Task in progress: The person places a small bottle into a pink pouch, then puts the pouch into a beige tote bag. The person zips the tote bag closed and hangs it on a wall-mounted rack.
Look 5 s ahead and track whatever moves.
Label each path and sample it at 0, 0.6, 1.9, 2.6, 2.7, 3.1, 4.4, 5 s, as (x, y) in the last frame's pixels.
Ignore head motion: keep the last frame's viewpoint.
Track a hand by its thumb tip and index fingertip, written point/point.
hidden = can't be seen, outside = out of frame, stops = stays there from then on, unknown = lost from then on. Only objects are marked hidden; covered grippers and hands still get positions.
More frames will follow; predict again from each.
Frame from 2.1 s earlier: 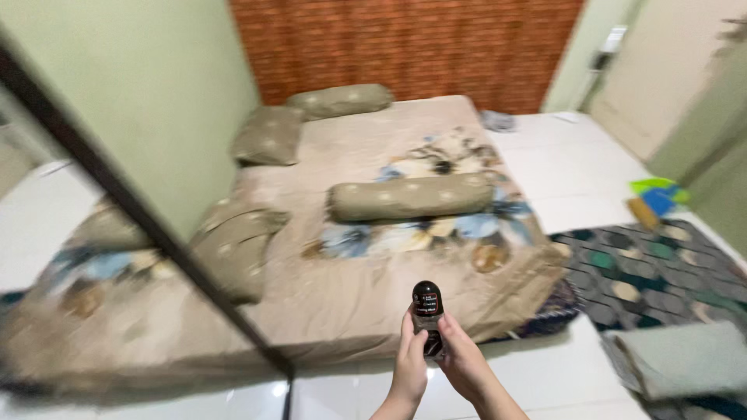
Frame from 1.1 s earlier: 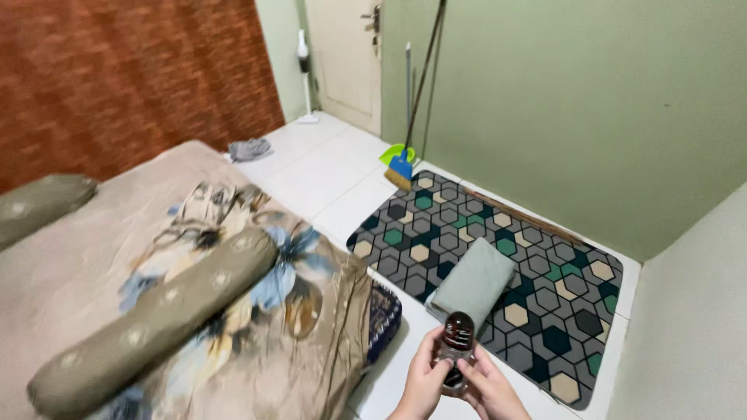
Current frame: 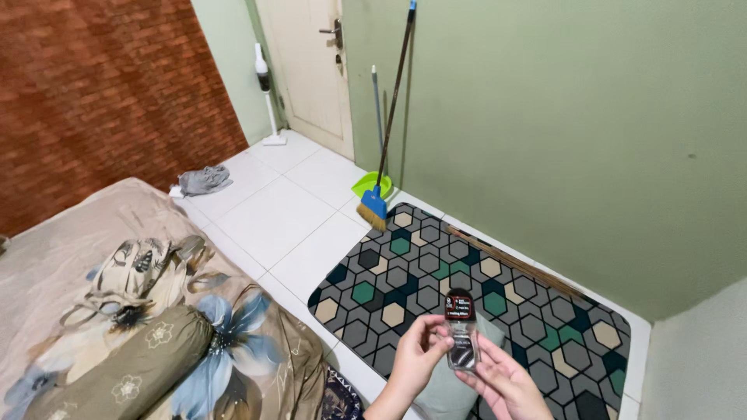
small clear roll-on bottle with black cap: (461, 329) (409, 205) (284, 129) (137, 89) (112, 78) (45, 56) outside outside
left hand: (452, 341)/(446, 320) (417, 210)/(398, 191) (285, 123)/(276, 121) (142, 83)/(128, 85) (119, 74)/(104, 76) (51, 61)/(45, 60) outside outside
right hand: (483, 363)/(471, 338) (428, 244)/(423, 224) (306, 133)/(296, 139) (149, 95)/(137, 99) (124, 82)/(112, 88) (57, 62)/(46, 69) outside outside

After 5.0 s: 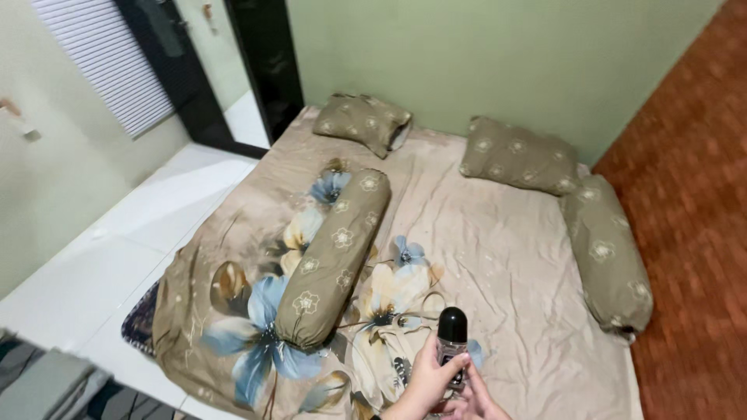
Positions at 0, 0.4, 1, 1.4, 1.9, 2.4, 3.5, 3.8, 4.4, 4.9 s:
small clear roll-on bottle with black cap: (452, 345) (423, 395) (367, 381) (362, 394) (359, 413) (369, 376) (322, 357) (278, 341) (233, 330) (212, 333)
beige tote bag with leaf print: (394, 367) (394, 367) (404, 337) (394, 327) (396, 375) (429, 364) (396, 350) (306, 315) (222, 244) (232, 214)
left hand: (465, 359)/(453, 342) (437, 400)/(424, 383) (379, 383)/(372, 378) (373, 396)/(365, 390) (370, 415)/(363, 409) (384, 382)/(367, 366) (334, 361)/(318, 351) (291, 344)/(275, 335) (245, 330)/(233, 323) (223, 323)/(205, 321)
right hand: (460, 409)/(463, 358) outside/(434, 398) (443, 394)/(462, 379) (448, 384)/(458, 387) (458, 371)/(453, 367) (444, 370)/(432, 364) (437, 304)/(432, 308) (419, 263)/(409, 263) (315, 196)/(308, 196) (284, 162)/(277, 157)

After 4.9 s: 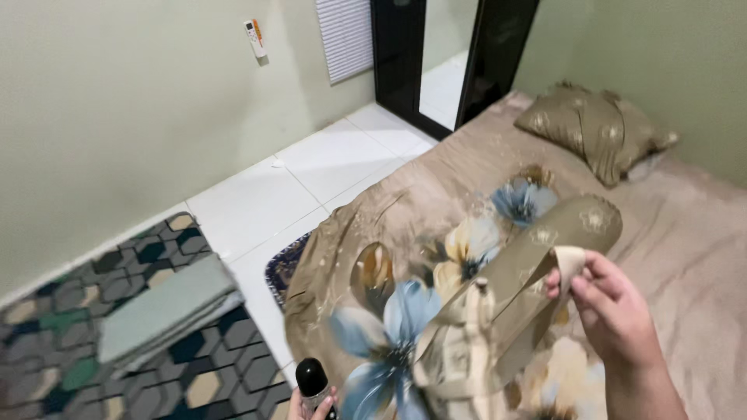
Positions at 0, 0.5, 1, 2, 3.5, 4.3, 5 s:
small clear roll-on bottle with black cap: (315, 391) (380, 354) (414, 393) outside outside outside outside
beige tote bag with leaf print: (462, 362) (435, 356) (454, 366) outside outside outside outside
left hand: (333, 388)/(317, 365) (393, 361)/(379, 346) (434, 398)/(413, 380) outside outside outside outside
right hand: (577, 282)/(562, 258) (536, 284)/(539, 220) (504, 265)/(518, 252) (534, 419)/(521, 393) outside outside outside

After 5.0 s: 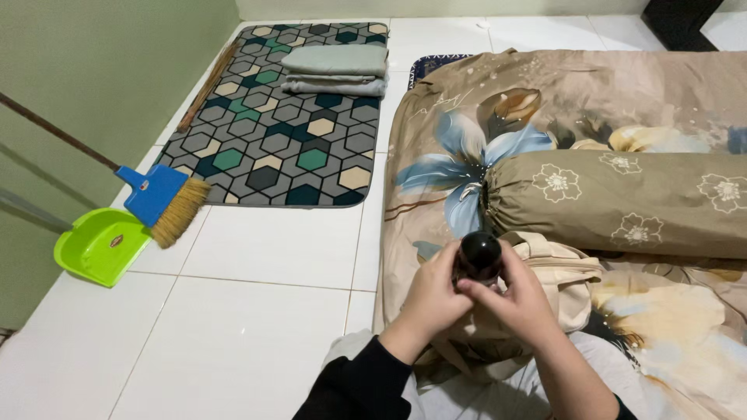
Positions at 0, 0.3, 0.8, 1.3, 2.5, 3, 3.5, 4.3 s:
small clear roll-on bottle with black cap: (479, 264) (522, 242) (527, 220) (498, 219) (465, 229) (454, 243) (552, 157) (562, 155)
beige tote bag with leaf print: (525, 303) (491, 309) (490, 310) (507, 312) (494, 296) stops
left hand: (484, 287)/(472, 238) (457, 280)/(449, 248) (467, 272)/(462, 255) (506, 299)/(477, 273) (463, 263)/(504, 275) (447, 249)/(499, 253) (454, 241)/(450, 203) (485, 197)/(485, 168)
right hand: (463, 284)/(475, 243) (526, 243)/(519, 224) (581, 208)/(513, 182) (549, 224)/(511, 180) (527, 216)/(508, 148) (519, 252)/(507, 169) (615, 163)/(631, 115) (624, 155)/(677, 92)

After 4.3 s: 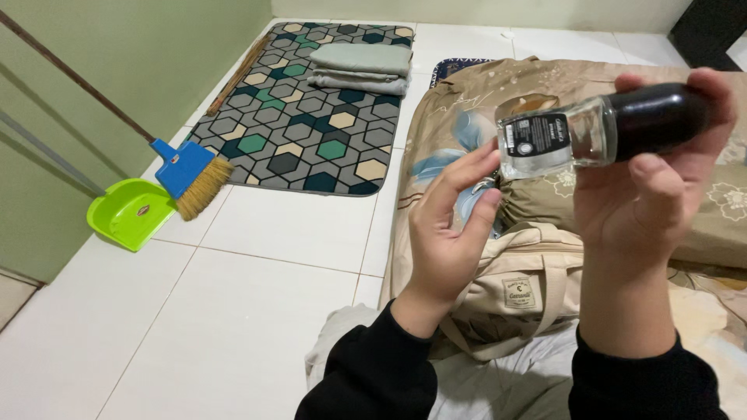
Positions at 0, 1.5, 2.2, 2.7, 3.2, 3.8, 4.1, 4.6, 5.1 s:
small clear roll-on bottle with black cap: (601, 131) (499, 214) (474, 233) (476, 217) stops
beige tote bag with leaf print: (514, 286) (495, 337) (483, 337) (477, 322) (491, 310) (493, 300) (493, 299) (489, 310) (489, 306)
left hand: (495, 192)/(497, 163) (476, 398)/(458, 370) (446, 400)/(448, 365) (443, 281)/(436, 267) (439, 261)/(439, 254) (429, 324)/(454, 288) (440, 296)/(450, 280) (453, 349)/(450, 271) (461, 325)/(454, 278)
right hand: (633, 157)/(687, 98) (486, 225)/(490, 202) (472, 247)/(472, 222) (463, 214)/(466, 206) (449, 278)/(456, 271) (602, 282)/(622, 267) (516, 317)/(512, 291) (533, 353)/(543, 344) (513, 335)/(508, 266)

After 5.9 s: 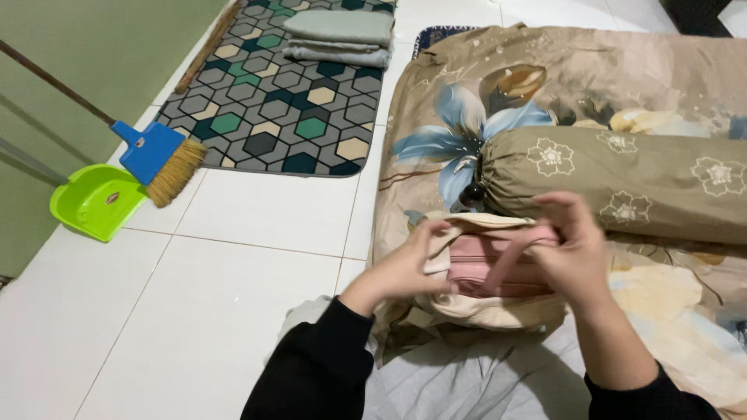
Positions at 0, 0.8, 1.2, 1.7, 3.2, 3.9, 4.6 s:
beige tote bag with leaf print: (488, 286) (496, 298) (478, 297) (459, 317) (448, 273) (451, 319) (453, 312)
pink zippered pouch with handles: (496, 264) (543, 286) (422, 359) (456, 290) (460, 277) (440, 274) (423, 296)
left hand: (449, 287)/(443, 221) (414, 266)/(416, 262) (493, 298)/(504, 283) (454, 269)/(455, 256) (497, 319)/(498, 312) (411, 250)/(405, 257) (451, 246)/(447, 234)
right hand: (534, 234)/(542, 196) (716, 277)/(740, 274) (454, 396)/(442, 381) (496, 271)/(486, 233) (505, 239)/(504, 241) (492, 259)/(495, 261) (435, 262)/(438, 226)

